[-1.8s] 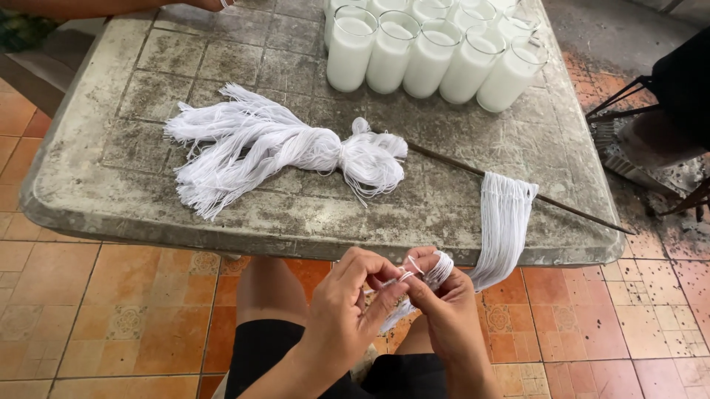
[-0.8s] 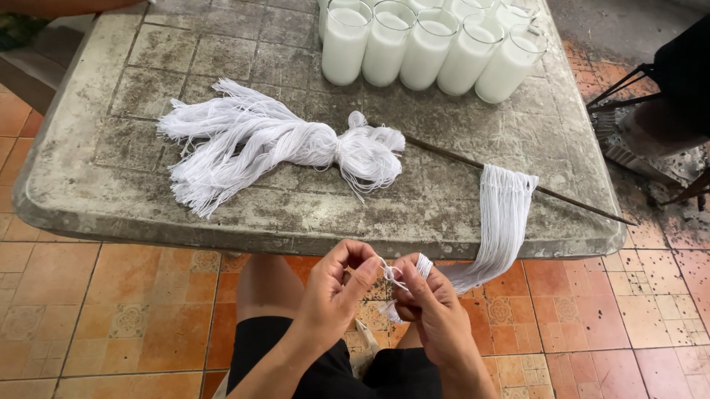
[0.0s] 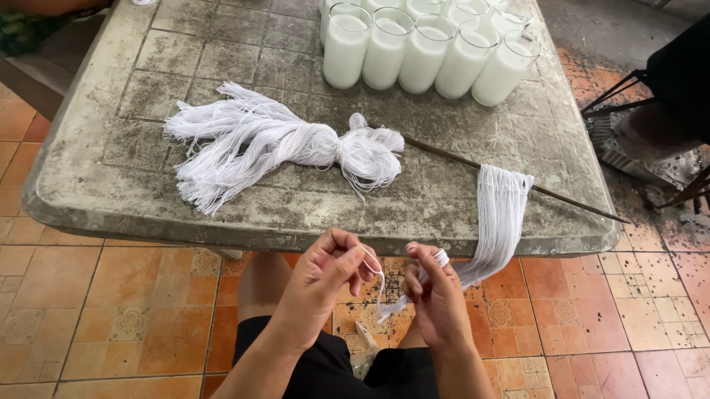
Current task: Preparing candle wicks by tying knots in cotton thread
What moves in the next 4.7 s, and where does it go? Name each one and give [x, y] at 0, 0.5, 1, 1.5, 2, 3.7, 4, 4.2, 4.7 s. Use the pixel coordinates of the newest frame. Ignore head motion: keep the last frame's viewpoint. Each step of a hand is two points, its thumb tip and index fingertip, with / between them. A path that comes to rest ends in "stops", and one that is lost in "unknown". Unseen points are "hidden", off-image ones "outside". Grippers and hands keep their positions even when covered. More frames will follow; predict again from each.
wooden stick draped with white wicks: [506, 177] [506, 177] [506, 177] [506, 177] [506, 177] [506, 177] [506, 177] [506, 177] [511, 201]
small bunch of knotted white wicks: [427, 275] [425, 267] [420, 247] [453, 243] [562, 258] hidden hidden hidden [470, 239]
left hand: [363, 256]/[361, 258] [382, 275]/[379, 280] [386, 238]/[387, 243] [410, 270]/[411, 279] [408, 300]/[405, 292] [507, 96]/[516, 67] [514, 92]/[516, 73] [525, 84]/[518, 67] [481, 189]/[477, 169]
right hand: [416, 253]/[408, 256] [392, 272]/[398, 273] [407, 252]/[397, 244] [473, 235]/[456, 213] [632, 230]/[610, 232] unknown

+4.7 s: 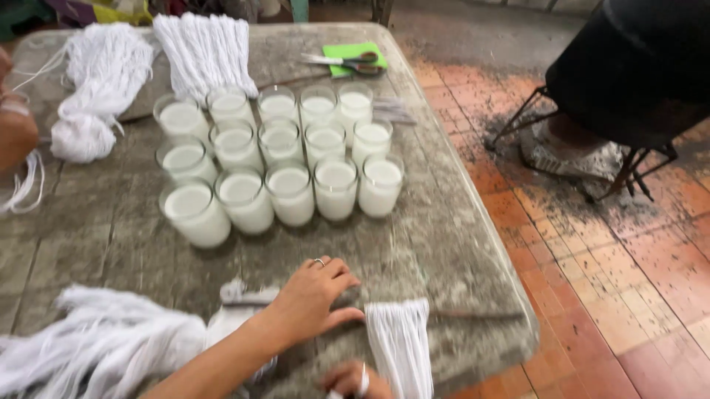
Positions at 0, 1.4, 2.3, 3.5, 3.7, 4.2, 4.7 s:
wooden stick draped with white wicks: [397, 311] outside outside outside outside [410, 307] [396, 302]
small bunch of knotted white wicks: [362, 380] outside outside outside hidden hidden hidden
left hand: [363, 309]/[354, 286] outside outside outside outside [392, 300]/[388, 298] [379, 303]/[383, 301]

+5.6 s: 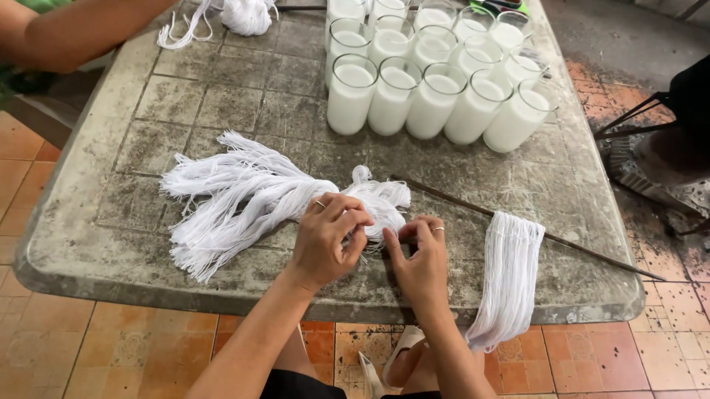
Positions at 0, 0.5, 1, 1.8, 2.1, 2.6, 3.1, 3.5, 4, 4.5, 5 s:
single white cotton wick strand: hidden [411, 256] [408, 280] [402, 328] [422, 267] [406, 265] [405, 268] [404, 269] [417, 303] [420, 327] [292, 251]
left hand: [362, 223]/[371, 225] [390, 248]/[396, 207] [384, 252]/[406, 209] [388, 333]/[373, 350] [333, 275]/[328, 286] [316, 263]/[309, 255] [326, 269]/[314, 269] [322, 272]/[310, 272] [281, 252]/[283, 249] [283, 256]/[277, 257] [302, 270]/[324, 240]
right hand: [386, 233]/[403, 237] [444, 268]/[444, 278] unknown

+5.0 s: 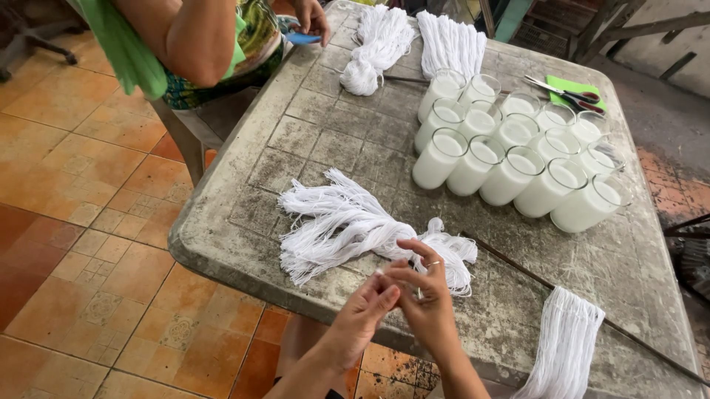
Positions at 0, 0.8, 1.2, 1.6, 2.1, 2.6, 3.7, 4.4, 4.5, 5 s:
single white cotton wick strand: [383, 274] [415, 284] [428, 239] [444, 191] [451, 162] [459, 156] [454, 339] [439, 357] [432, 355] [429, 337]
left hand: [395, 290]/[406, 271] [387, 276]/[391, 293] [397, 237]/[401, 253] [415, 175]/[419, 193] [423, 145]/[427, 164] [425, 139]/[432, 156] [436, 353]/[434, 345] [423, 366]/[424, 370] [421, 362]/[422, 368] [420, 353]/[422, 362]
right hand: [387, 282]/[384, 279] [481, 263]/[484, 270] [485, 227]/[482, 232] [494, 179]/[488, 183] [501, 149]/[495, 155] [512, 144]/[508, 147] [446, 383]/[458, 331] [432, 351]/[423, 338] [430, 353]/[422, 344] [426, 341]/[421, 327]

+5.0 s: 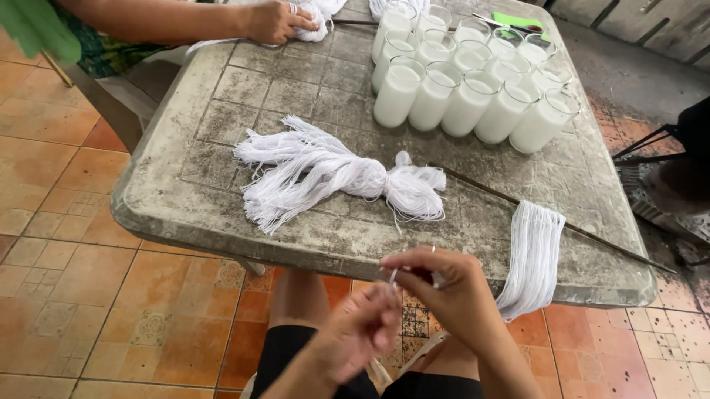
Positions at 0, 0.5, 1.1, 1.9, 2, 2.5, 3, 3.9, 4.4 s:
single white cotton wick strand: [393, 278] [401, 315] [429, 280] [429, 286] [424, 286] [415, 283] [417, 284] [425, 282] [435, 293]
left hand: [387, 297]/[389, 306] [428, 295]/[424, 283] [431, 295]/[421, 288] [425, 285]/[417, 288] [417, 284]/[413, 288] [405, 273]/[402, 280] [402, 273]/[402, 280] [412, 290]/[409, 296] [431, 305]/[425, 282]
right hand: [390, 282]/[382, 269] [431, 296]/[429, 290] [429, 277]/[428, 276] [435, 279]/[430, 288] [435, 278]/[436, 292] [426, 292]/[422, 295] [427, 293]/[422, 293] [441, 280]/[434, 282] [438, 282]/[432, 287]

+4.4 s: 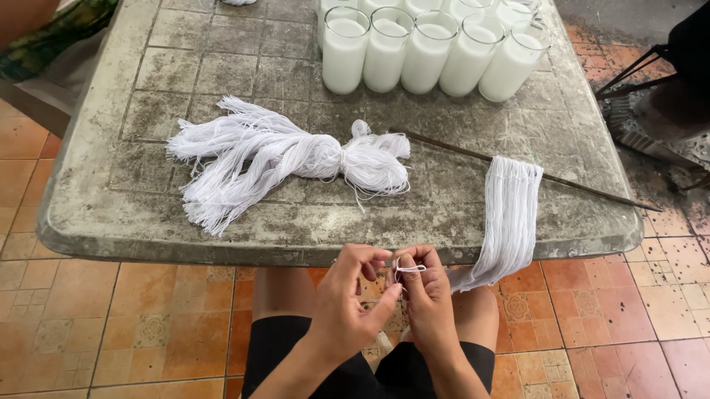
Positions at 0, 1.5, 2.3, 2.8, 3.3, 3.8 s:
single white cotton wick strand: [404, 269] [391, 259] [384, 261] [410, 252] [403, 254] [404, 268]
left hand: [396, 287]/[387, 263] [388, 264]/[392, 265] [377, 262]/[376, 260] [390, 264]/[396, 280] [389, 268]/[397, 279] [401, 271]/[400, 272]
right hand: [406, 258]/[401, 263] [403, 263]/[400, 261] [401, 261]/[399, 265] [434, 239]/[426, 243] [421, 249]/[418, 259] [412, 266]/[416, 278]

